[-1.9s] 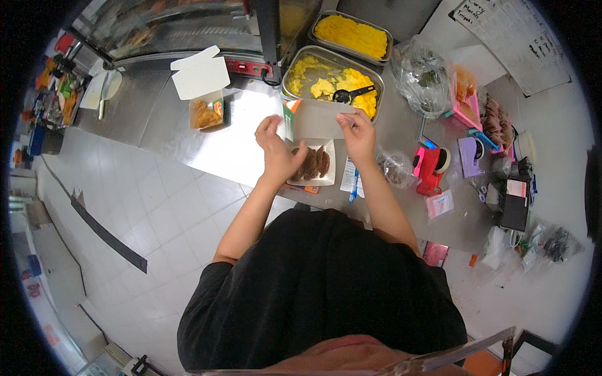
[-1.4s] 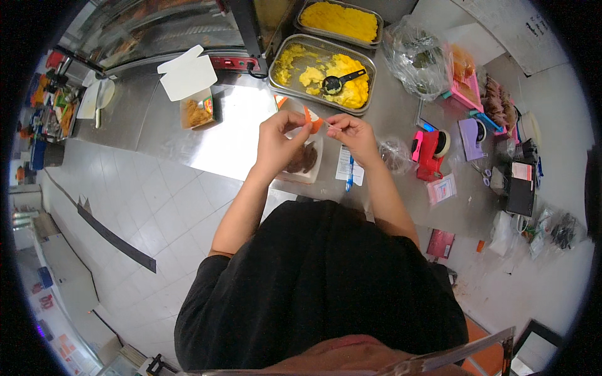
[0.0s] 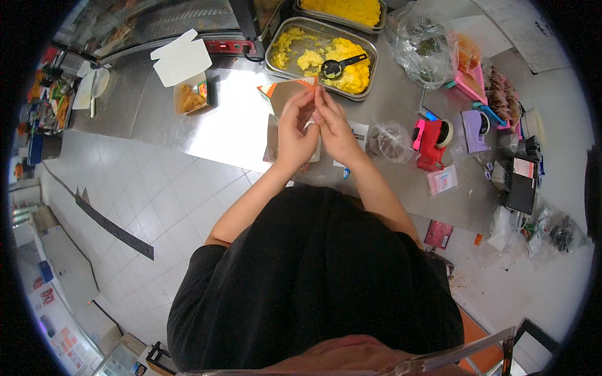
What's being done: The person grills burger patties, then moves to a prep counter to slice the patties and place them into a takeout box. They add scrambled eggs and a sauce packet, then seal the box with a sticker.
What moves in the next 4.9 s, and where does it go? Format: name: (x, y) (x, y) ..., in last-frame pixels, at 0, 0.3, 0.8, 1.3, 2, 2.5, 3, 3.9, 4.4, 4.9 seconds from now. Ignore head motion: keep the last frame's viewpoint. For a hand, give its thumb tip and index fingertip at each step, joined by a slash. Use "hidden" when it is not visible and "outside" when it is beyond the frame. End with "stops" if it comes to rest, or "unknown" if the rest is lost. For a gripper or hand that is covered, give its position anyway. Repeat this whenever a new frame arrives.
printed takeout box of sliced patties: (290, 127) (296, 126) (294, 129) (285, 125) (293, 123) (292, 130) (289, 131) (291, 126) (332, 126) (348, 128)
white paper receipt: (357, 139) (357, 139) (357, 139) (357, 139) (357, 139) (357, 139) (357, 139) (373, 139) (443, 186) (453, 168)
blue pen: (347, 172) (347, 172) (347, 172) (347, 172) (347, 172) (347, 172) (347, 172) (353, 153) hidden hidden
left hand: (317, 114)/(315, 97) (309, 106)/(308, 98) (313, 108)/(313, 107) (312, 107)/(310, 102) (267, 112)/(269, 89) (280, 159)/(288, 152) (275, 149)/(273, 154) (290, 141)/(271, 109) (336, 136)/(326, 116) (355, 145)/(342, 125)
right hand: (315, 112)/(315, 92) (316, 107)/(318, 93) (321, 107)/(319, 105) (316, 119)/(321, 109) (328, 112)/(327, 88) (317, 151)/(304, 134) (296, 156)/(293, 140) (333, 147)/(332, 141) (368, 158)/(383, 123) (434, 150)/(428, 150)

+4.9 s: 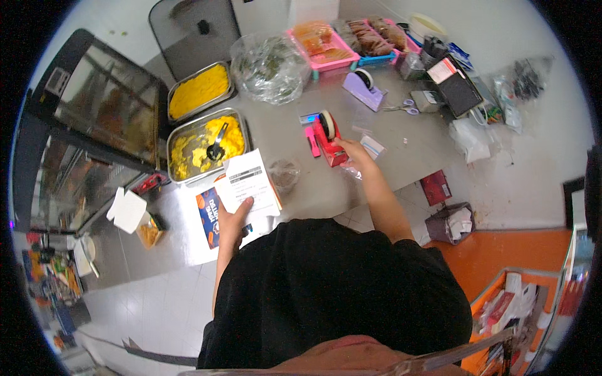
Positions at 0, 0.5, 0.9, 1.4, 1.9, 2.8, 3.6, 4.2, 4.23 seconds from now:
printed takeout box of sliced patties: (241, 191) (241, 190) (241, 189) (244, 196) (266, 201) (263, 206) (274, 213) (261, 196) (263, 197)
white paper receipt: (253, 183) (255, 180) (262, 180) (261, 188) (254, 199) (265, 202) (260, 212) (275, 191) (277, 192)
left hand: (252, 200)/(239, 190) (256, 197)/(242, 189) (263, 198)/(244, 188) (262, 207)/(248, 194) (252, 216)/(256, 201) (262, 219)/(256, 199) (261, 226)/(267, 200) (274, 209)/(266, 195) (275, 209)/(266, 196)
right hand: (339, 141)/(336, 144) (350, 155)/(349, 155) (298, 182)/(303, 183) (281, 189)/(292, 183) (275, 185)/(278, 192) (286, 203)/(291, 194) (300, 171)/(312, 160) (350, 157)/(351, 154) (352, 157)/(353, 154)

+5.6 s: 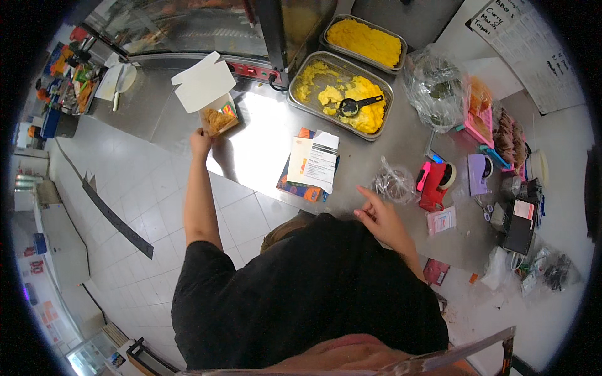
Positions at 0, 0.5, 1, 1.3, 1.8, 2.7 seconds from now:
takeout box of fried chicken: (217, 113) (302, 162) (297, 155) (295, 162) (295, 155) (298, 153)
left hand: (204, 132)/(205, 131) (273, 172)/(274, 168) (267, 111)/(260, 107) (269, 127)/(268, 124) (270, 134)/(269, 129) (278, 137)/(277, 130)
right hand: (357, 215)/(360, 189) (331, 137)/(332, 121) (292, 86)/(317, 77) (279, 106)/(289, 105) (279, 130)/(281, 126) (283, 135)/(287, 128)

